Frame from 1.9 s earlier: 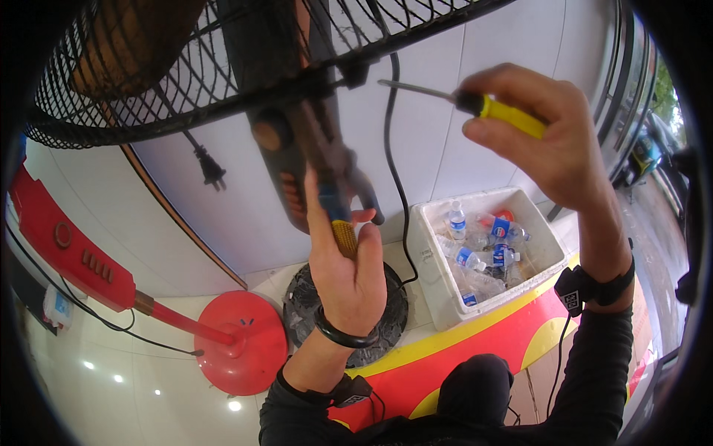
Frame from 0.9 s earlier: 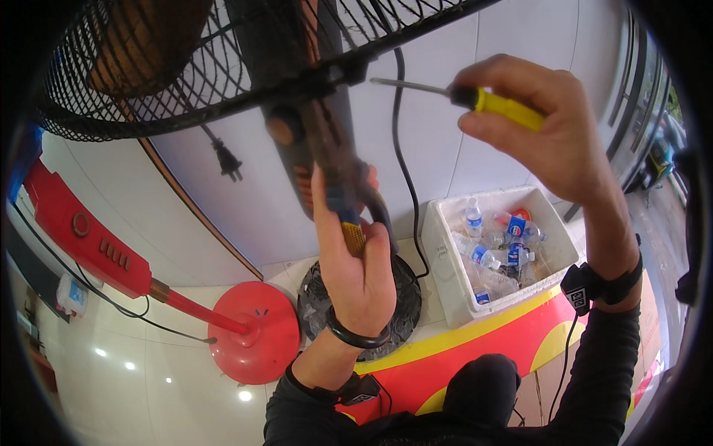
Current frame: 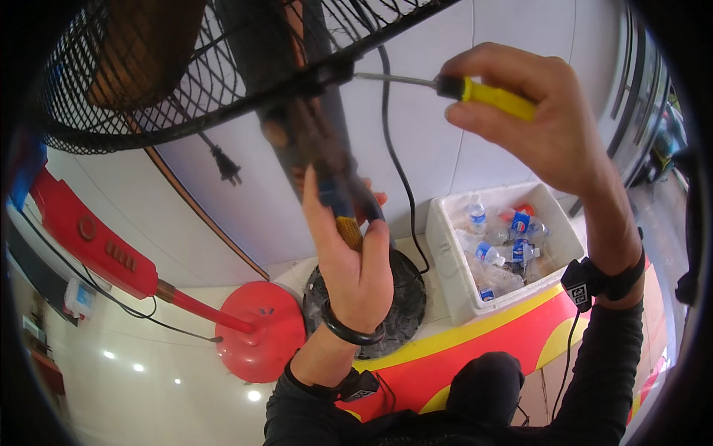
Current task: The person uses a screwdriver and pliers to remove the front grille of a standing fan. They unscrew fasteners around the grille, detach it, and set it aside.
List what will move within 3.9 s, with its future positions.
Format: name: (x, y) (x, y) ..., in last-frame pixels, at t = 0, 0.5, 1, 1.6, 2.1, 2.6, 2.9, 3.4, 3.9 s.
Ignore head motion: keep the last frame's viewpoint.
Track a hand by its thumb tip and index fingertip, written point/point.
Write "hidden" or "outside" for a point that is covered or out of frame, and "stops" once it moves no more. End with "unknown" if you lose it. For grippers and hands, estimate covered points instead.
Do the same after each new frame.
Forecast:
yellow-handled screwdriver: (460, 88) (433, 101) (430, 78) (418, 62) (419, 56) (409, 71) (396, 84) (442, 48) (434, 58)
pliers with blue and yellow handles: (334, 181) (315, 186) (296, 192) (292, 196) (287, 198) (288, 194) (291, 190) (320, 181) (319, 183)
left hand: (372, 221)/(316, 161) (365, 212)/(311, 160) (341, 219)/(296, 176) (336, 216)/(330, 193) (332, 223)/(330, 189) (334, 222)/(322, 195) (338, 222)/(318, 191) (351, 217)/(298, 157) (350, 219)/(293, 159)
right hand: (455, 118)/(452, 82) (451, 89)/(454, 90) (442, 69)/(447, 75) (418, 74)/(444, 65) (415, 71)/(435, 68) (424, 56)/(446, 83) (424, 85)/(445, 76) (489, 11)/(467, 23) (448, 77)/(455, 60)

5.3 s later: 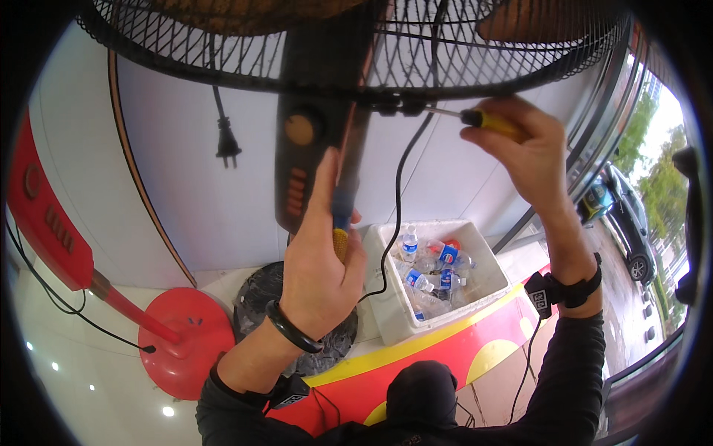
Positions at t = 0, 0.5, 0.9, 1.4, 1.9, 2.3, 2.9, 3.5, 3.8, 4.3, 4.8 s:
yellow-handled screwdriver: (479, 118) (468, 124) (463, 122) (453, 128) (471, 133) (465, 124) (456, 122) (443, 116) (450, 120) (445, 109) (455, 126)
pliers with blue and yellow handles: (346, 184) (332, 193) (318, 188) (300, 194) (290, 197) (279, 203) (284, 201) (277, 202) (284, 198) (291, 197) (309, 189)
left hand: (348, 235)/(327, 160) (343, 238)/(313, 164) (335, 236)/(311, 164) (321, 237)/(314, 193) (322, 243)/(300, 184) (320, 244)/(267, 171) (316, 246)/(311, 209) (308, 247)/(300, 202) (314, 243)/(310, 194) (315, 244)/(314, 206) (321, 234)/(300, 165)
right hand: (469, 132)/(476, 118) (466, 135)/(469, 124) (462, 141)/(471, 120) (460, 143)/(466, 124) (486, 139)/(469, 123) (471, 130)/(461, 116) (458, 132)/(453, 116) (446, 129)/(445, 119) (462, 123)/(458, 119) (445, 120)/(457, 87) (469, 143)/(464, 144)

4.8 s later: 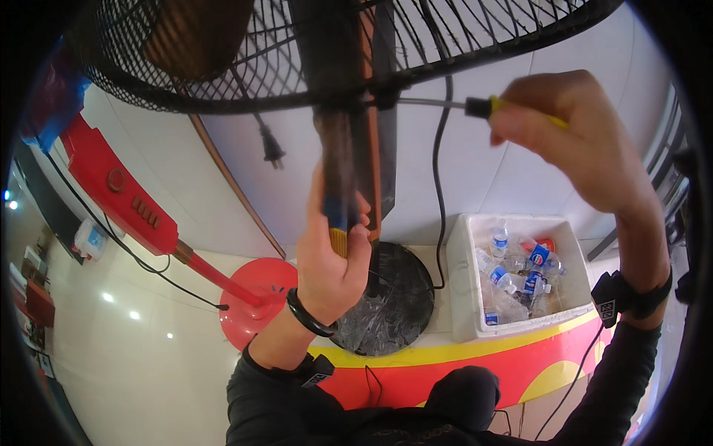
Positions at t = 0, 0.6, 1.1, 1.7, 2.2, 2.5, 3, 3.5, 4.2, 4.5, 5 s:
yellow-handled screwdriver: (487, 108) (492, 114) (493, 105) (496, 107) (475, 114) (504, 104) (501, 101) (479, 129) (479, 98) (480, 97) (499, 95)
pliers with blue and yellow handles: (340, 184) (340, 188) (336, 187) (331, 188) (324, 186) (330, 186) (320, 187) (316, 192) (335, 186) (327, 197) (376, 375)
left hand: (356, 227)/(326, 162) (361, 229)/(328, 157) (367, 233)/(335, 157) (366, 232)/(336, 155) (363, 230)/(334, 151) (370, 230)/(340, 151) (370, 228)/(342, 150) (365, 233)/(337, 155) (370, 232)/(346, 153) (364, 247)/(340, 175) (362, 381)/(383, 372)
right hand: (500, 129)/(507, 131) (482, 115)/(507, 151) (474, 118)/(503, 102) (457, 123)/(499, 95) (477, 127)/(477, 133) (476, 108)/(492, 98) (479, 116)/(509, 101) (465, 103)/(480, 161) (484, 111)/(501, 103) (485, 107)/(499, 112) (475, 110)/(483, 96)

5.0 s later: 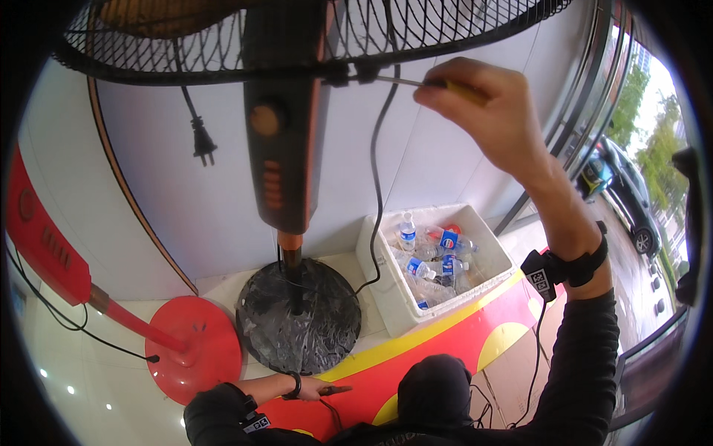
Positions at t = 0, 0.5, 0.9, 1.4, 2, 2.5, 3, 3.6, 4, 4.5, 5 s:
left hand: (321, 399)/(336, 386) (317, 186)/(306, 135) (382, 107)/(390, 92) (386, 85)/(402, 75) (409, 104)/(418, 99) (404, 87)/(412, 78) (399, 106)/(409, 84) (355, 145)/(357, 116) (422, 111)/(423, 95) (415, 88)/(424, 79) (301, 130)/(325, 116)
right hand: (421, 96)/(421, 87) (457, 79)/(424, 79) (438, 72)/(443, 86) (485, 80)/(467, 104) (456, 89)/(454, 85) (464, 73)/(458, 68) (461, 99)/(467, 80) (449, 91)/(442, 103) (443, 104)/(460, 83) (451, 89)/(443, 102) (441, 104)/(443, 93)

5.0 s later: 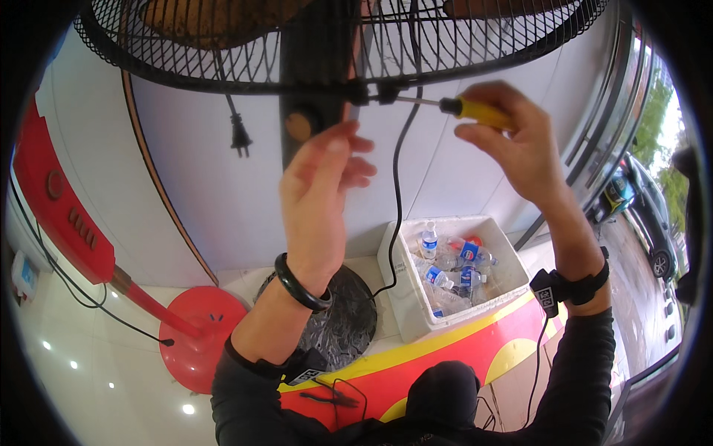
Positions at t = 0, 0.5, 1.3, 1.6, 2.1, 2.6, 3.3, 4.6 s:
yellow-handled screwdriver: (457, 107) (459, 105) (458, 119) (449, 118) (445, 122) (460, 115) stops
left hand: (333, 140)/(355, 127) (297, 111)/(318, 85) (301, 90)/(314, 88) (295, 96)/(307, 103) (305, 93)/(312, 96) (304, 95)/(308, 94) (311, 96)/(308, 93) (318, 100)/(304, 81)
right hand: (463, 122)/(466, 110) (465, 121)/(475, 102) (449, 137)/(456, 123) (458, 126)/(454, 124) (448, 144)/(456, 148) (452, 129)/(463, 113) (455, 125)/(461, 112) (450, 122)/(468, 109)

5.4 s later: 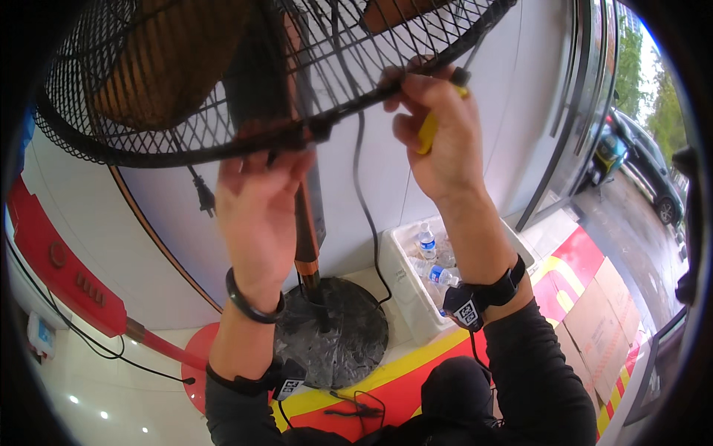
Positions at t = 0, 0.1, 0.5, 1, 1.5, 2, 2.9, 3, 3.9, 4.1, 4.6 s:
yellow-handled screwdriver: (457, 83) (458, 83) (469, 102) (462, 115) (468, 88) (470, 99) (484, 96) (486, 93) (486, 282) (501, 334) (536, 400)
black wire front fan grille: (245, 61) (246, 63) (253, 71) (223, 60) (251, 43) (214, 14) (199, 26) (209, 29) (237, 190) (303, 281) (483, 373)
left hand: (262, 168)/(251, 124) (284, 165)/(266, 123) (322, 114)/(300, 77) (311, 121)/(288, 74) (318, 117)/(295, 79) (274, 100)/(301, 65) (249, 87)/(290, 27) (254, 85)/(300, 30) (318, 227)/(348, 213) (362, 348)/(381, 342) (452, 389)/(469, 396)
right hand: (413, 89)/(407, 77) (415, 88)/(410, 78) (421, 102)/(423, 92) (427, 102)/(412, 85) (427, 88)/(418, 70) (425, 103)/(422, 94) (433, 93)/(436, 80) (432, 92)/(431, 74) (447, 306)/(439, 281) (475, 348)/(468, 336) (525, 405)/(522, 401)

